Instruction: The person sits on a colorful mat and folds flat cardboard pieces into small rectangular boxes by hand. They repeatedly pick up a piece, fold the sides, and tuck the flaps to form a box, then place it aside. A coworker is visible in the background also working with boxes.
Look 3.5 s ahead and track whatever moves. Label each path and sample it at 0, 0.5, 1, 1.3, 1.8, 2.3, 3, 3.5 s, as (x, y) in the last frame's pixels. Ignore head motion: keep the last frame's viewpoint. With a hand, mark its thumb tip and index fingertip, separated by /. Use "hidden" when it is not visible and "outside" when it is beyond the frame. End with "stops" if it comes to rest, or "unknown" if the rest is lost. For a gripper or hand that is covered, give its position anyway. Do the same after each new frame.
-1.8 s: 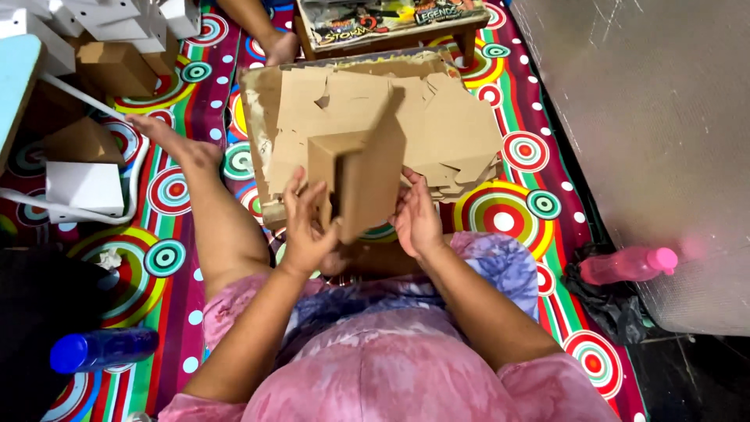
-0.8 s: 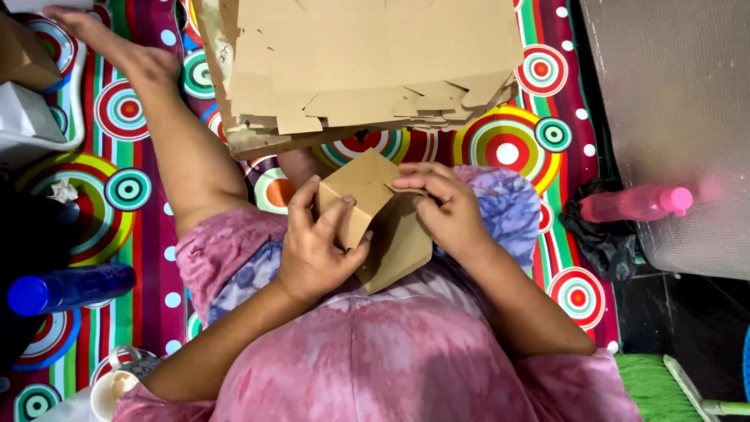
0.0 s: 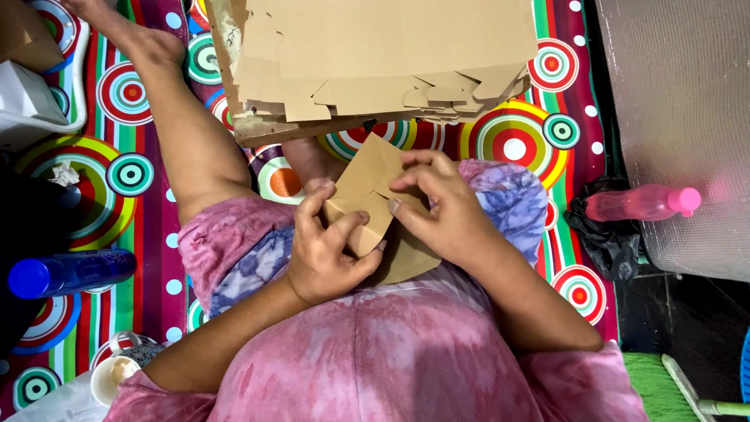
brown cardboard box: (375, 205) (366, 184) (376, 230) (373, 229) (375, 226) (358, 222) (373, 218) (312, 196)
left hand: (378, 242)/(362, 217) (387, 246)/(366, 224) (349, 187)/(351, 185) (342, 182)/(352, 185) (346, 187)/(350, 183) (338, 188)/(328, 178) (356, 195)/(341, 180) (281, 213)/(253, 194)
right hand: (396, 207)/(397, 189) (401, 206)/(381, 190) (392, 190)/(375, 170) (390, 200)/(386, 174) (390, 198)/(384, 171) (378, 197)/(369, 163) (398, 227)/(398, 211) (317, 272)/(313, 270)

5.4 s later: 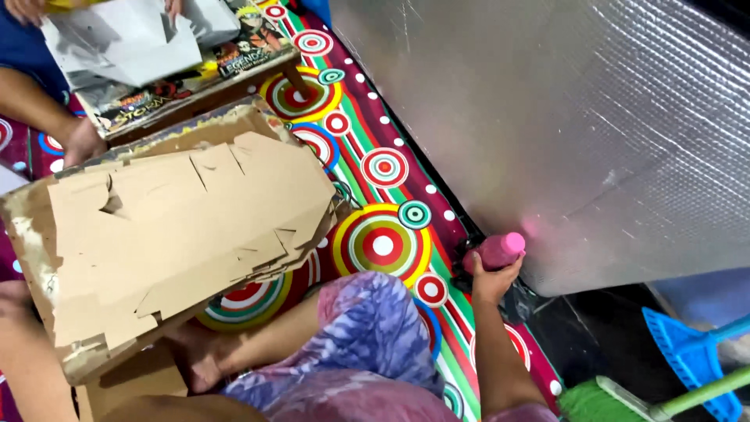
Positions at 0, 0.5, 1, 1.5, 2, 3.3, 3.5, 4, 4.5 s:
pink water bottle: (495, 253) (505, 256) (384, 345) (327, 379) outside outside (326, 387) outside (334, 410)
right hand: (476, 246)/(527, 245) (483, 260)/(532, 254) (371, 392)/(397, 315) (333, 389)/(344, 366) outside outside outside/(301, 390) outside outside/(361, 380)

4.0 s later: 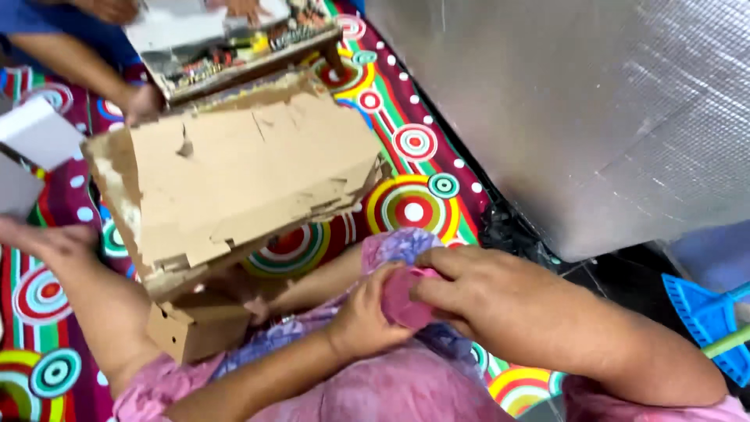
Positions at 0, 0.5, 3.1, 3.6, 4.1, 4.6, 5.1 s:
pink water bottle: (408, 297) (416, 298) (545, 401) (548, 410) (489, 395) (459, 344) (413, 320)
left hand: (420, 325)/(395, 266) (424, 325)/(402, 268) outside outside (472, 407)/(494, 389) (421, 368)/(441, 305) (379, 355)/(394, 287)
right hand: (424, 320)/(421, 306) (425, 312)/(436, 281) unknown

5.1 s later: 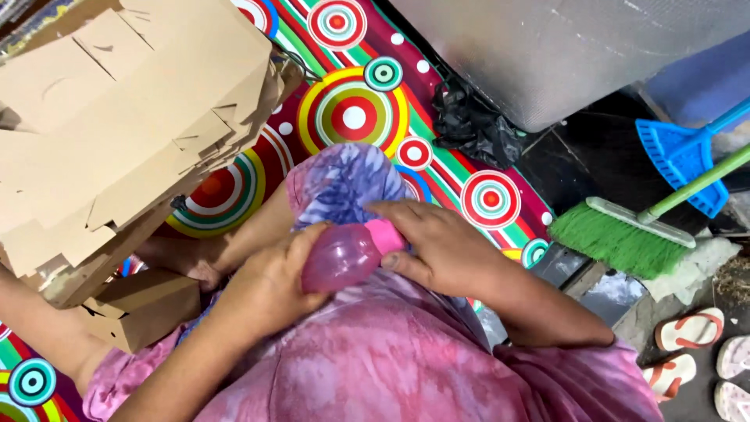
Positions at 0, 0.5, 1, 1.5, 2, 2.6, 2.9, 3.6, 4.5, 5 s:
pink water bottle: (348, 256) (339, 250) (338, 245) (344, 235) (341, 213) (361, 237) (369, 208) (473, 99) (468, 97) (468, 97)
left hand: (328, 295)/(327, 220) (326, 287)/(325, 213) (329, 277)/(326, 212) (338, 267)/(328, 197) (350, 253)/(335, 187) (339, 268)/(354, 208) (363, 241)/(344, 183) (331, 273)/(356, 254) outside outside
right hand: (381, 253)/(367, 206) (382, 260)/(359, 220) (374, 241)/(371, 213) (388, 207)/(360, 169) (384, 211)/(366, 166) (381, 261)/(366, 193) (368, 224)/(391, 155) (465, 87)/(499, 79) unknown

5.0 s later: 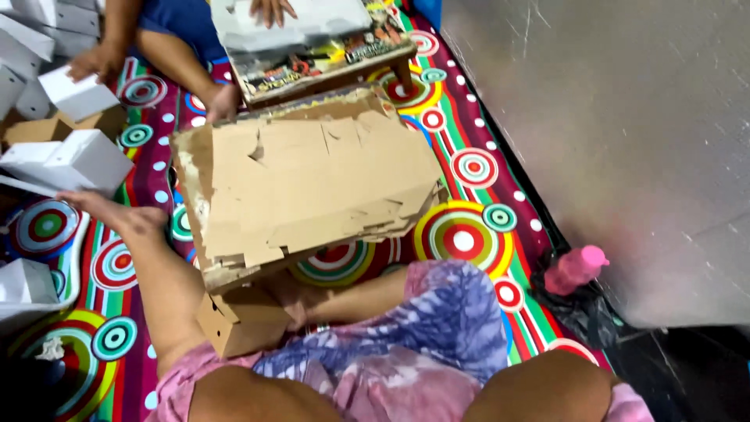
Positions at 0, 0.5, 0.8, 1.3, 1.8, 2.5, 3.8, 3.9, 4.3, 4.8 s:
brown cardboard box: (241, 321) (241, 321) (241, 321) (241, 321) (252, 321) (285, 287) (319, 202) (321, 203) (313, 204) (314, 226)
left hand: (56, 199)/(69, 202) (60, 205)/(75, 202) (85, 215)/(74, 197) (159, 312)/(122, 293) (240, 322)/(203, 315) (300, 339)/(276, 286) (332, 250)/(311, 201) (334, 251)/(314, 204) (331, 255)/(312, 208) (301, 253)/(293, 217)

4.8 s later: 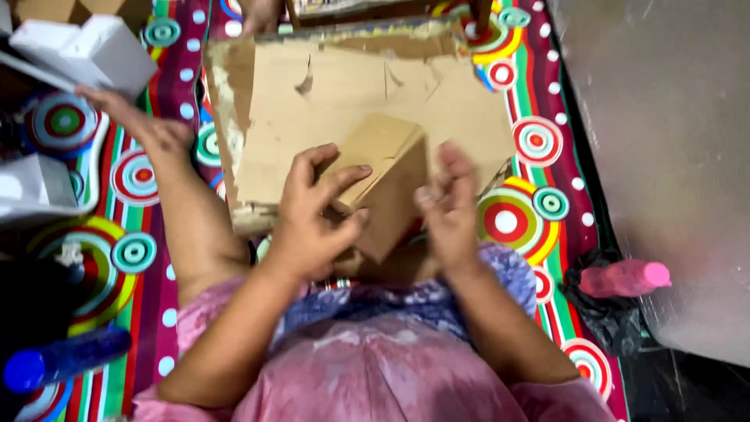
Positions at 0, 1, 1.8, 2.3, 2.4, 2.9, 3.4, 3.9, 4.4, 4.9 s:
brown cardboard box: (380, 182) (87, 198) (110, 196) stops
flat brown die-cut cardboard sheet: (373, 111) (373, 111) (373, 111) (375, 122) (375, 122) (375, 138) (358, 137) (374, 138) (377, 136) (370, 124)
left hand: (364, 213)/(365, 172) (56, 232)/(55, 239) (355, 223)/(362, 163) (344, 194)/(346, 166) (344, 197)/(346, 165) (333, 197)/(329, 190) (415, 272)/(417, 232) (322, 198)/(337, 189) (326, 198)/(328, 191) (352, 169)/(353, 175)
right hand: (421, 192)/(447, 156) (467, 225)/(461, 212) (449, 207)/(440, 173) (442, 174)/(445, 173) (446, 158)/(451, 157) (456, 171)/(451, 167) (438, 131)/(448, 140) (463, 164)/(466, 152) (466, 188)/(473, 150) (425, 157)/(424, 146)

